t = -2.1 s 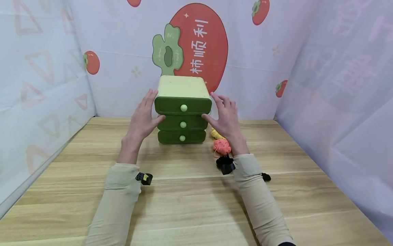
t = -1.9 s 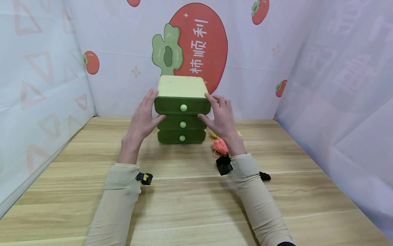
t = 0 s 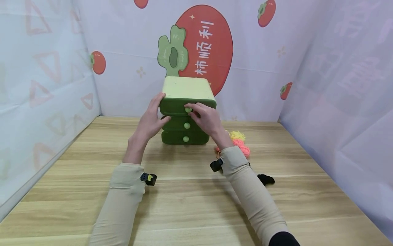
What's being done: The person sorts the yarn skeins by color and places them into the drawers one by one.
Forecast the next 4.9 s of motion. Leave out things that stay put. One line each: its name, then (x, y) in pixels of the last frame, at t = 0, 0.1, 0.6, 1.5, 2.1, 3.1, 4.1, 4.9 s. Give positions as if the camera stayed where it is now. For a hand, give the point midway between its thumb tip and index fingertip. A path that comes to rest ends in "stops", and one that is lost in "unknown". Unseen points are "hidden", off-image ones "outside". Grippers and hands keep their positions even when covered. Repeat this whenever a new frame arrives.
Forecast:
green top drawer with round knob: (188, 108) (188, 108) (189, 111) (190, 116) stops
right hand: (186, 110) (186, 111) (187, 113) (188, 119) (188, 120) (207, 109) (224, 109) (222, 120)

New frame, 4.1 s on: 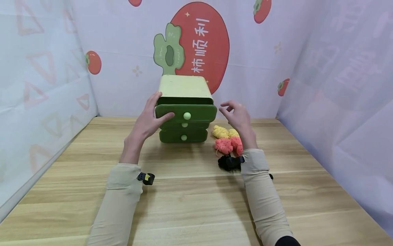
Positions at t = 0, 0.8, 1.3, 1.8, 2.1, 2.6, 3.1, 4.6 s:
yellow yarn skein: (220, 132) (220, 132) (220, 132) (220, 132) (220, 132) (218, 133) (219, 124) (209, 88)
right hand: (220, 107) (220, 118) (217, 116) (220, 126) (221, 133) (221, 133) (221, 125) (214, 87)

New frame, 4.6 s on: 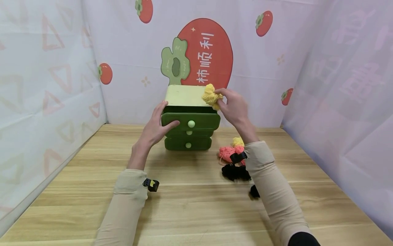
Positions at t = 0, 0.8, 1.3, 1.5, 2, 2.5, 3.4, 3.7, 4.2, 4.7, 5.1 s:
yellow yarn skein: (212, 96) (184, 103) (178, 108) (178, 108) (181, 112) stops
right hand: (217, 95) (187, 102) (183, 106) (182, 106) (184, 105) (194, 104) (216, 103) (221, 106) (227, 115) (231, 127) (236, 136)

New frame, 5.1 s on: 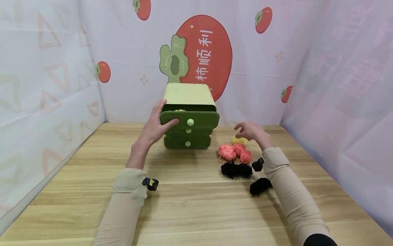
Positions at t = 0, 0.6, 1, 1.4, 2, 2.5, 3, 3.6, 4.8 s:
yellow yarn skein: (239, 141) (238, 140) (238, 140) (237, 140) (237, 139) (236, 134) (233, 122) (228, 108) (201, 105)
right hand: (236, 134) (239, 141) (240, 140) (240, 139) (242, 134) (241, 131) (239, 120) (236, 107) (210, 107)

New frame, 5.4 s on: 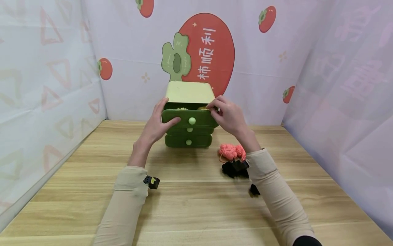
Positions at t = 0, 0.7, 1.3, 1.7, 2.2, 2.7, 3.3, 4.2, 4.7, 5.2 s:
green top drawer with round knob: (192, 120) (192, 120) (192, 120) (192, 117) (192, 113) stops
right hand: (210, 109) (198, 118) (192, 122) (192, 119) (192, 115) (191, 112) (192, 117) (189, 129) (190, 130) (190, 133)

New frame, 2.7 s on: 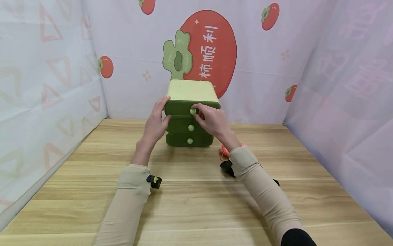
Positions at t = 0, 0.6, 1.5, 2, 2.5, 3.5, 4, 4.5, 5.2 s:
green middle drawer with round knob: (191, 126) (191, 126) (191, 126) (191, 127) (191, 130) (192, 138) stops
right hand: (193, 112) (194, 117) (190, 128) (191, 129) (192, 132) (193, 140) (193, 139) (202, 130) (216, 125)

